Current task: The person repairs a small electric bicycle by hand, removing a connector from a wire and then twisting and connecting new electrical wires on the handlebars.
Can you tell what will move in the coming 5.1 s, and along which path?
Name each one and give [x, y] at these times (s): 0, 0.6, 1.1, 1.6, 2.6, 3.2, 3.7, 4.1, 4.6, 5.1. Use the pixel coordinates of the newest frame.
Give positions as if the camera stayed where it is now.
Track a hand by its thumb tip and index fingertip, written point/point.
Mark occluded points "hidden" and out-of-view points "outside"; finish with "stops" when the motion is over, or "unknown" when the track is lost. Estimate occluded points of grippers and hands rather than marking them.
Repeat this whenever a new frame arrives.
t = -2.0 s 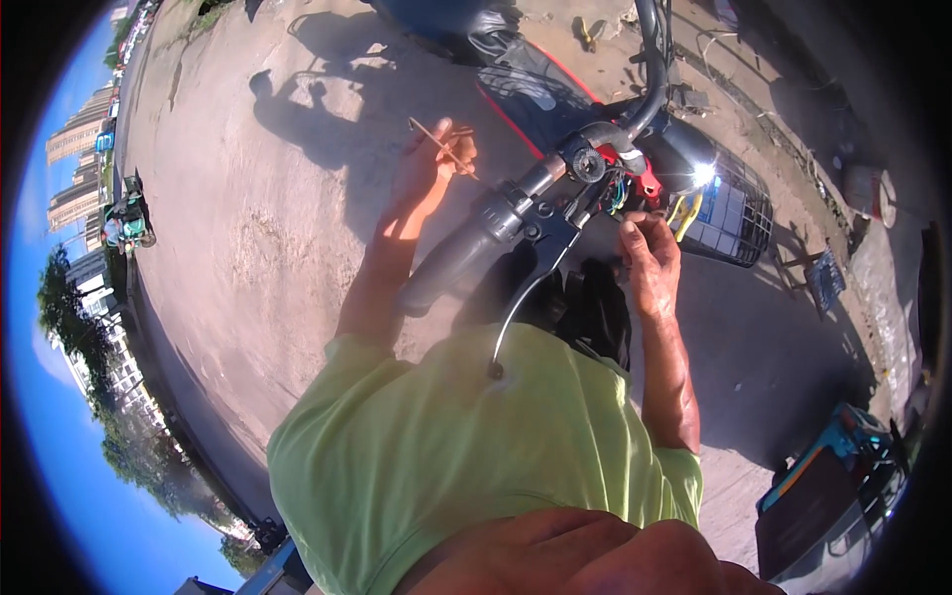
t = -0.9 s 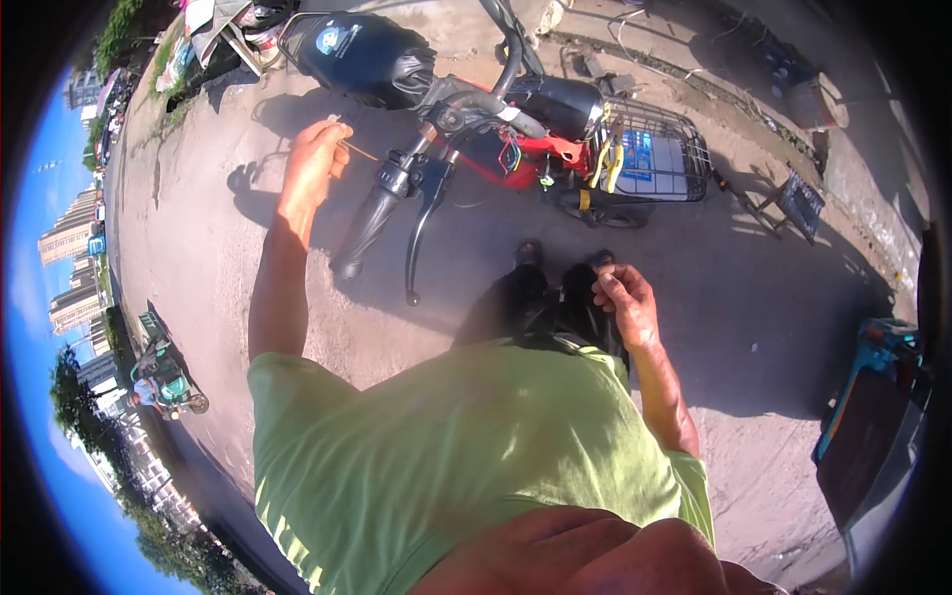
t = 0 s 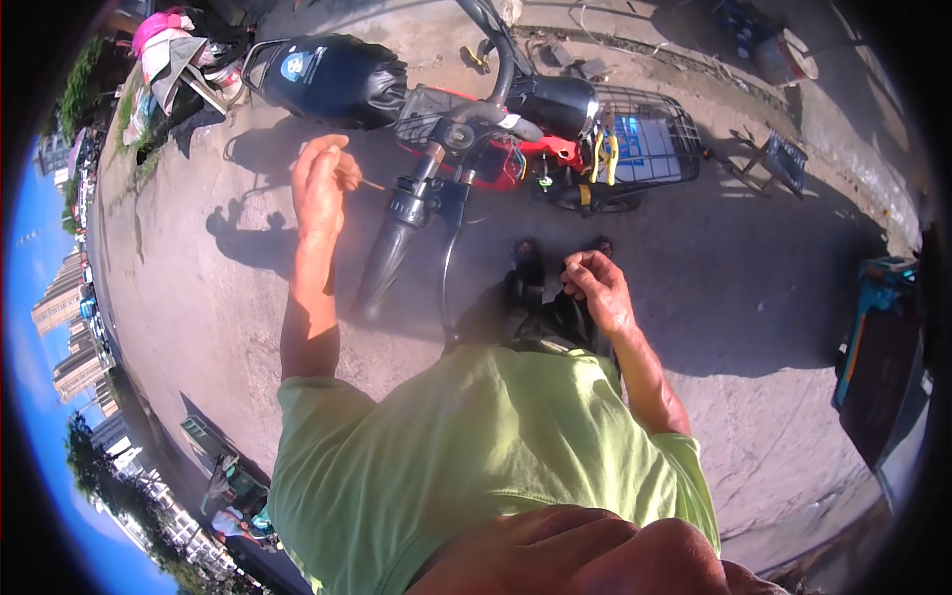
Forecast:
thin metal blade: [366, 181] [369, 184] [364, 175] [373, 176] [549, 262] [684, 273] [790, 321] [803, 293] [822, 217] hidden
left hand: [333, 148]/[346, 141] [326, 162]/[343, 161] [330, 158]/[341, 174] [326, 157]/[339, 173] [518, 284]/[522, 283] [602, 287]/[602, 270] [678, 273]/[670, 266] [701, 225]/[695, 219] [703, 184]/[697, 184] [744, 199]/[739, 203]
right hand: [573, 265]/[570, 267] [574, 258]/[569, 258] [576, 256]/[571, 254] [562, 261]/[558, 261] [528, 259]/[521, 261] [671, 281]/[660, 287] [782, 323]/[780, 327] [801, 299]/[800, 302] [823, 228]/[821, 229] [817, 138]/[814, 137]

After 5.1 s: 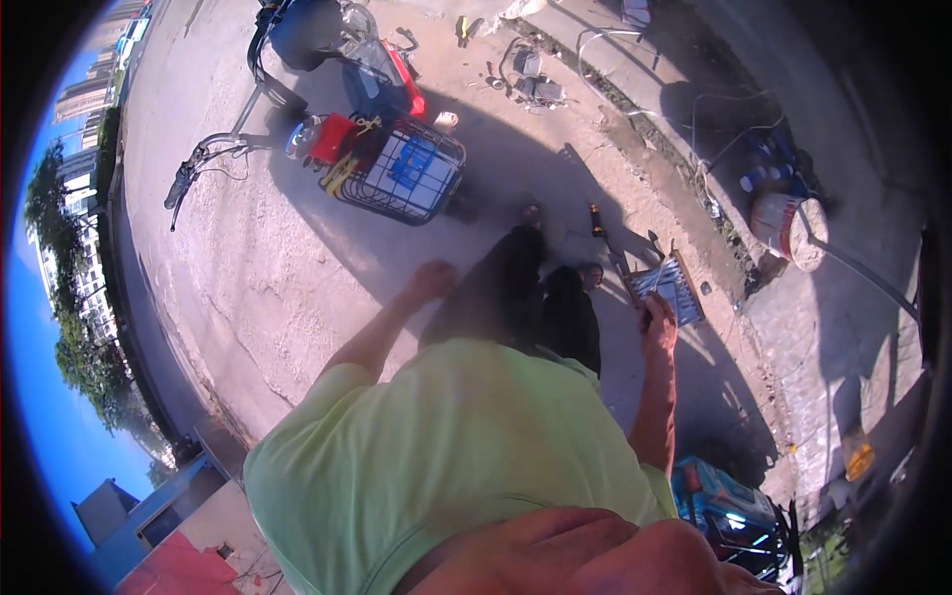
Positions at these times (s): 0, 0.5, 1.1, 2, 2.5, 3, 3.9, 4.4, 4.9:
roll of black electrical tape: [497, 83] [497, 83] [497, 83] [497, 83] [506, 88] [504, 85] [493, 70] [405, 148] [339, 139]
left hand: [453, 273]/[456, 273] [490, 184]/[492, 183] [530, 87]/[536, 96] [517, 102]/[508, 102] [511, 90]/[510, 96] [573, 75]/[573, 90] [479, 76]/[487, 77] [397, 157]/[407, 159] [318, 165]/[327, 166]
right hand: [650, 298]/[649, 294] [645, 194]/[646, 190] [558, 96]/[558, 96] [617, 118]/[616, 118] [602, 103]/[599, 102] [561, 66]/[561, 85] [492, 68]/[493, 77] [426, 145]/[430, 147] [359, 132]/[354, 147]

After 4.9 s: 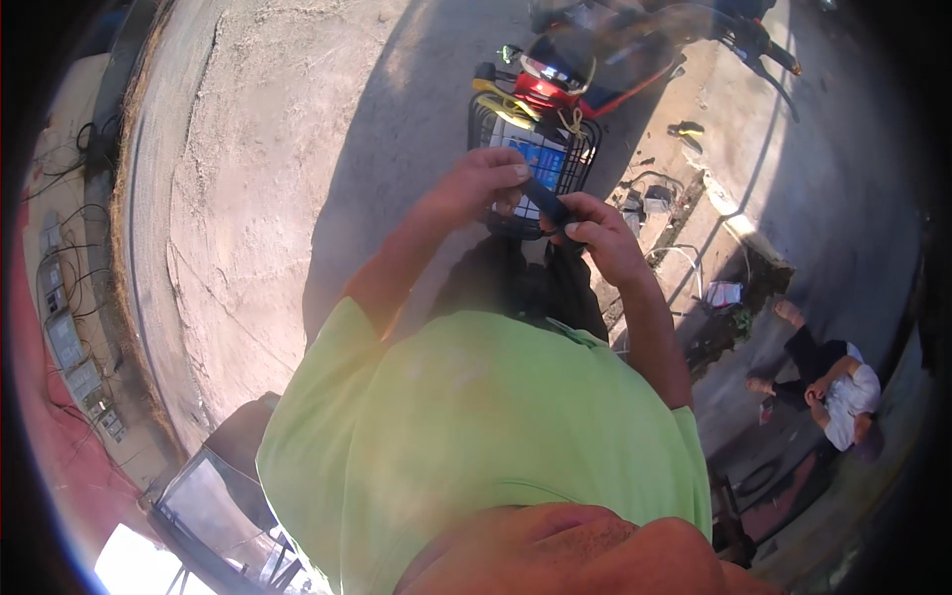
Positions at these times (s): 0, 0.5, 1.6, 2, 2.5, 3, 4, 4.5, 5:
roll of black electrical tape: [562, 219] [557, 204] [613, 322] [637, 386] [561, 328] [660, 230] [431, 129] [370, 125] [377, 127]
torn scrap of black tape: hidden hidden hidden hidden [545, 323] [338, 181] hidden hidden hidden
left hand: [523, 168]/[524, 177] [531, 169]/[528, 178] [515, 320]/[510, 303] [509, 342]/[496, 318] [528, 326]/[502, 324] [326, 205]/[325, 208] [414, 129]/[421, 126] [349, 129]/[366, 125] [372, 136]/[377, 124]
right hand: [572, 230]/[552, 209] [560, 211]/[554, 216] [576, 338]/[576, 338] [620, 399]/[624, 392] [578, 342]/[583, 344] [660, 197]/[639, 208] [439, 140]/[444, 126] [378, 119]/[388, 114] [386, 129]/[392, 121]

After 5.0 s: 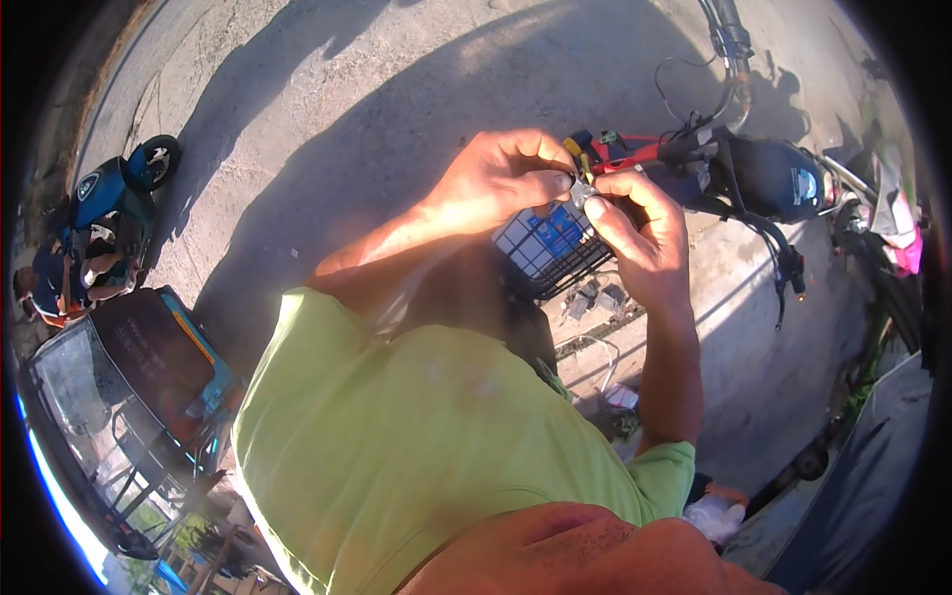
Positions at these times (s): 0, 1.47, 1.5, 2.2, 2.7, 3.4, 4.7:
roll of black electrical tape: [583, 193] [606, 212] [607, 213] [608, 235] [611, 225] [618, 195] [607, 200]
left hand: [562, 188]/[569, 178] [582, 217]/[595, 201] [585, 219]/[598, 201] [580, 224]/[597, 221] [588, 210]/[606, 204] [597, 194]/[607, 184] [588, 192]/[596, 185]
right hand: [590, 203]/[592, 195] [605, 216]/[607, 203] [608, 215]/[609, 202] [611, 241]/[623, 229] [612, 239]/[617, 231] [639, 189]/[618, 190] [611, 200]/[613, 198]

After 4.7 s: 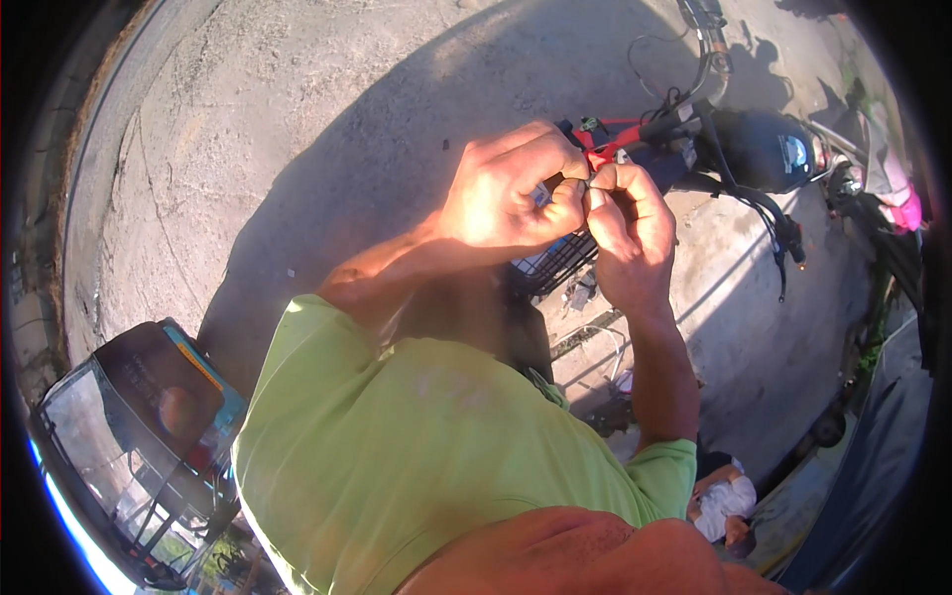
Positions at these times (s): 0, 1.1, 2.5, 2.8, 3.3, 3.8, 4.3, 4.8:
roll of black electrical tape: [586, 190] [619, 192] [602, 233] [623, 241] [635, 231] [637, 245] [667, 267] [663, 279]
left hand: [565, 184]/[572, 175] [599, 199]/[608, 181] [581, 220]/[593, 216] [596, 209]/[609, 209] [615, 226]/[627, 223] [609, 208]/[623, 201] [590, 173]/[608, 176] [601, 242]/[613, 221]
right hand: [591, 190]/[593, 187] [629, 192]/[620, 188] [607, 247]/[611, 246] [636, 255]/[639, 253] [630, 243]/[640, 234] [639, 245]/[638, 243] [670, 279]/[667, 256] [670, 290]/[664, 274]

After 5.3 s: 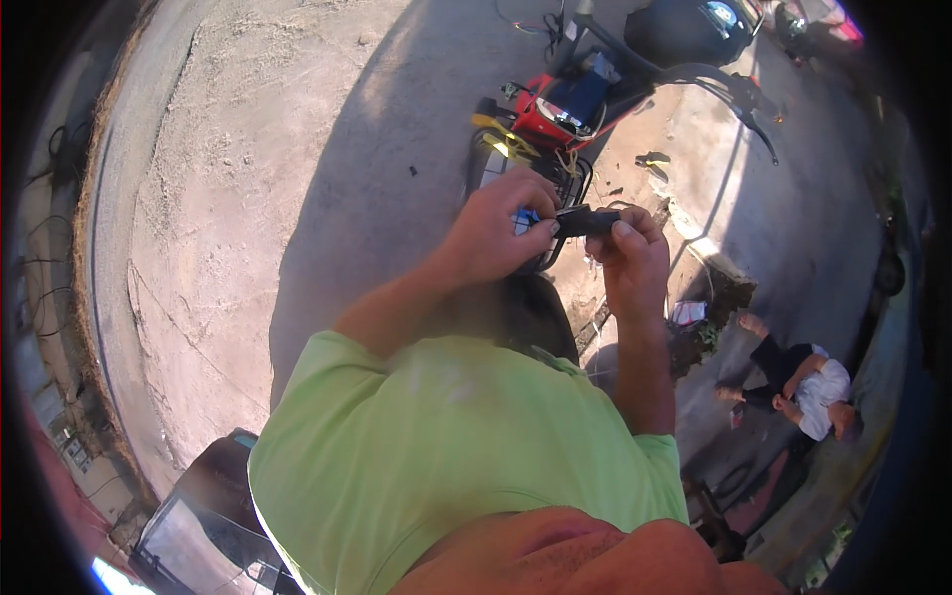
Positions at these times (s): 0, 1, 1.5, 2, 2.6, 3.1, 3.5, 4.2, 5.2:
roll of black electrical tape: [601, 222] [460, 139] [407, 98] [444, 92] [467, 60] [518, 55] hidden hidden hidden
left hand: [549, 228]/[543, 217] [372, 135]/[375, 127] [407, 106]/[410, 83] [440, 86]/[449, 80] [462, 47]/[471, 46] [506, 17]/[512, 21] [520, 25]/[531, 31] [514, 30]/[524, 29] [511, 24]/[521, 28]
right hand: [619, 224]/[603, 218] [474, 134]/[474, 135] [418, 97]/[427, 96] [436, 96]/[454, 87] [462, 67]/[478, 67] [511, 56]/[519, 54] [527, 28]/[532, 33] [528, 37]/[531, 42] [521, 35]/[527, 37]

